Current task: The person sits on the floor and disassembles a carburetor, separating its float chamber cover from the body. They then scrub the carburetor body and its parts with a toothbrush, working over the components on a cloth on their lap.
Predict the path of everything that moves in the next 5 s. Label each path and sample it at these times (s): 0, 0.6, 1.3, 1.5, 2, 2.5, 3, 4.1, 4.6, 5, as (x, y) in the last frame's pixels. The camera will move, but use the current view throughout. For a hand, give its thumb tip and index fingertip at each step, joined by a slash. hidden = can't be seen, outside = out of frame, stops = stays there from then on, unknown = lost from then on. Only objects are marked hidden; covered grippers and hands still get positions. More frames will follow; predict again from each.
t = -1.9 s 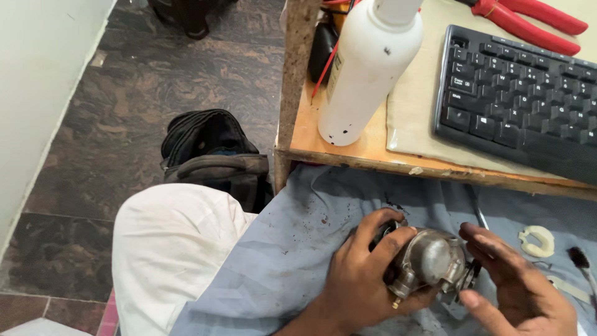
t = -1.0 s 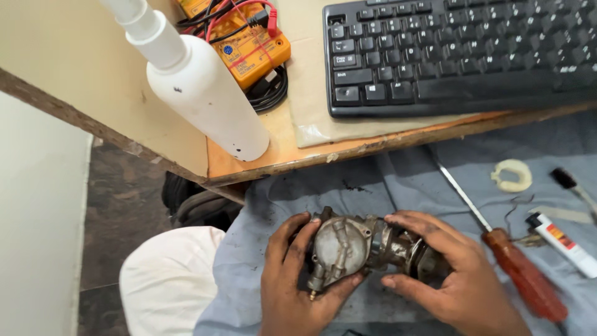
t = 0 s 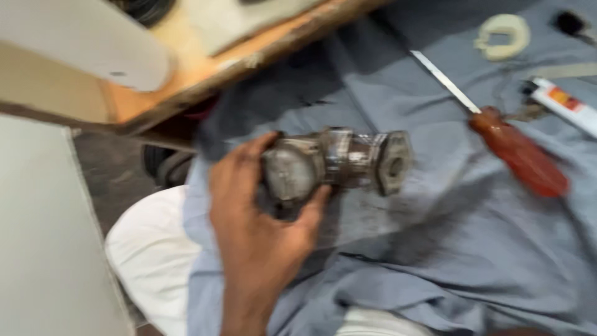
metal carburetor body: (340, 161) (348, 155) (338, 158) (330, 152) (324, 151) (321, 155) (323, 154) (299, 139) (319, 192) (306, 127)
metal float chamber cover: (292, 171) (310, 161) (287, 166) (259, 154) (239, 165) (236, 165) (249, 161) (250, 139) (310, 193) (321, 175)
left hand: (318, 192)/(270, 138) (340, 179)/(249, 120) (319, 184)/(241, 128) (285, 175)/(218, 122) (255, 190)/(250, 137) (238, 187)/(251, 137) (272, 184)/(259, 136) (278, 158)/(244, 104) (304, 170)/(300, 136) (286, 167)/(290, 131)
right hand: (393, 257)/(370, 209) (444, 175)/(445, 127) (364, 192)/(374, 119) (361, 184)/(365, 119) (349, 179)/(354, 112) (349, 181)/(356, 115) (348, 181)/(355, 113) (292, 140)/(297, 66) (208, 186)/(180, 56) (407, 129)/(396, 89)

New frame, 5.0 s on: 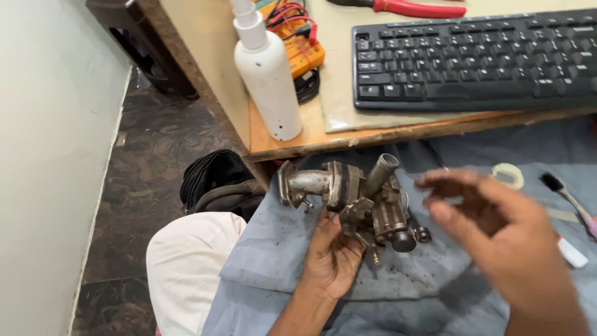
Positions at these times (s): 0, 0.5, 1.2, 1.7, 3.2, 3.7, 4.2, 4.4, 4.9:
metal carburetor body: (359, 196) (353, 199) (326, 240) (373, 223) (374, 236) (363, 229) (329, 217) (321, 219) (326, 228)
metal float chamber cover: (362, 235) (366, 234) hidden hidden hidden (408, 232) (390, 220) (390, 225) (403, 233)
left hand: (338, 221)/(343, 196) (341, 223)/(337, 191) (309, 260)/(339, 232) (351, 237)/(355, 215) (359, 248)/(360, 200) (377, 217)/(364, 204) (323, 189)/(345, 196) (313, 193)/(340, 198) (320, 198)/(348, 196)
right hand: (441, 215)/(434, 187) (429, 235)/(416, 228) (413, 295)/(398, 215) (436, 253)/(402, 210) (386, 249)/(389, 205) (386, 237)/(390, 195) (392, 242)/(400, 209) (393, 251)/(403, 217) (413, 267)/(431, 220)

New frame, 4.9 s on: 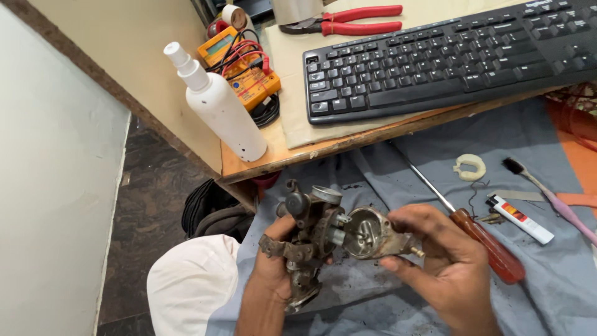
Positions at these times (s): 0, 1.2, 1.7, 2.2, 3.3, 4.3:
metal carburetor body: (304, 239) (327, 246) (330, 250) (340, 259) (339, 267) (341, 275)
metal float chamber cover: (371, 234) (387, 232) (387, 235) (389, 252) (402, 270) (401, 276)
left hand: (295, 211)/(322, 206) (315, 203)/(343, 212) (318, 204)/(349, 214) (323, 211)/(351, 221) (318, 226)/(347, 224) (321, 230)/(360, 226)
right hand: (385, 265)/(394, 218) (391, 258)/(408, 209) (385, 271)/(399, 213) (375, 274)/(396, 221) (406, 301)/(408, 245) (397, 311)/(407, 255)

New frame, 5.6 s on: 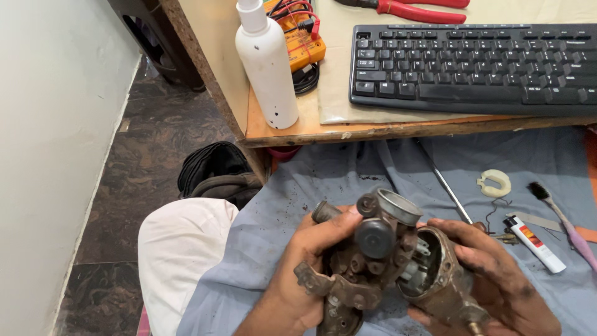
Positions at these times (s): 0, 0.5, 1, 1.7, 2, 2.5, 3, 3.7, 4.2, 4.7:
metal carburetor body: (364, 263) (379, 275) (385, 281) (395, 283) (394, 281) (394, 280) (378, 300) (341, 292) (338, 254) (333, 244)
metal float chamber cover: (437, 276) (441, 285) (448, 292) (454, 293) (452, 293) (451, 288) (438, 295) (430, 299) (447, 275) (446, 271)
left hand: (352, 211)/(388, 218) (361, 218)/(391, 241) (366, 223)/(390, 227) (373, 251)/(397, 243) (369, 251)/(398, 242) (379, 247)/(399, 242) (348, 298)/(398, 283) (324, 239)/(363, 279) (325, 203)/(356, 228) (320, 205)/(354, 216)
right hand: (418, 322)/(453, 251) (459, 297)/(445, 255) (464, 306)/(445, 264) (467, 308)/(456, 281) (458, 318)/(451, 282) (450, 323)/(447, 283) (462, 305)/(445, 272) (473, 250)/(447, 242) (454, 234)/(425, 231) (447, 231)/(419, 226)

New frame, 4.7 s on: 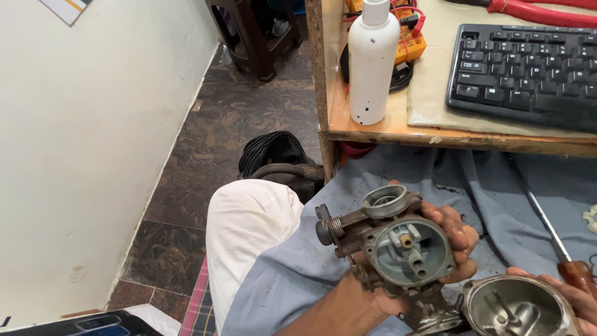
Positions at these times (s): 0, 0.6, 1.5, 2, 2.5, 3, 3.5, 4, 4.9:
metal carburetor body: (403, 254) (409, 237) (426, 235) (433, 245) (438, 254) (391, 226) (395, 218) (395, 212) (416, 226)
metal float chamber cover: (518, 312) (549, 289) (492, 247) (495, 252) stops
pink toothbrush with blackened bristles: hidden hidden hidden hidden hidden outside outside (571, 280) (459, 242)
left hand: (393, 210)/(433, 229) (379, 179)/(436, 175) (385, 176)/(423, 185) (392, 181)/(430, 195) (398, 184)/(448, 203) (368, 171)/(397, 185) (373, 174)/(382, 185) (376, 174)/(393, 188) (403, 185)/(398, 193)
right hand: (526, 267)/(490, 255) (545, 263)/(564, 248) (475, 262)/(512, 253) (503, 258)/(511, 241) (482, 287)/(472, 257) outside outside (596, 311)/(596, 290) (459, 261)/(461, 228)

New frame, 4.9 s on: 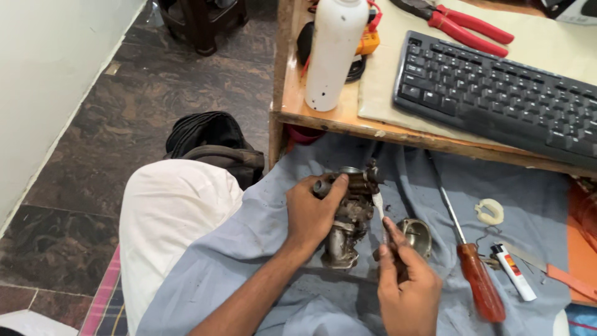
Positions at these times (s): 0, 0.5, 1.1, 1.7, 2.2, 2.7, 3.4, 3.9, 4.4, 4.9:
metal carburetor body: (349, 215) (351, 206) (356, 208) (359, 206) (361, 206) (362, 207) (363, 204) (362, 204) (361, 208) (363, 210)
pink toothbrush with blackened bristles: (385, 229) (389, 217) (399, 219) (396, 228) (402, 233) (389, 219) (398, 242) (389, 220) (378, 215) (386, 221)
left hand: (341, 176)/(336, 183) (351, 176)/(349, 166) (375, 190)/(375, 160) (354, 184)/(367, 155) (351, 188)/(372, 158) (353, 187)/(373, 158) (353, 189)/(375, 159) (354, 186)/(374, 156) (351, 185)/(369, 153) (355, 187)/(374, 155)
right hand: (382, 246)/(386, 217) (385, 223)/(391, 196) (392, 231)/(404, 200) (390, 243)/(398, 212) (395, 253)/(402, 222) (390, 239)/(394, 211) (395, 257)/(400, 226) (385, 233)/(391, 208) (378, 235)/(383, 208) (384, 230)/(391, 210)

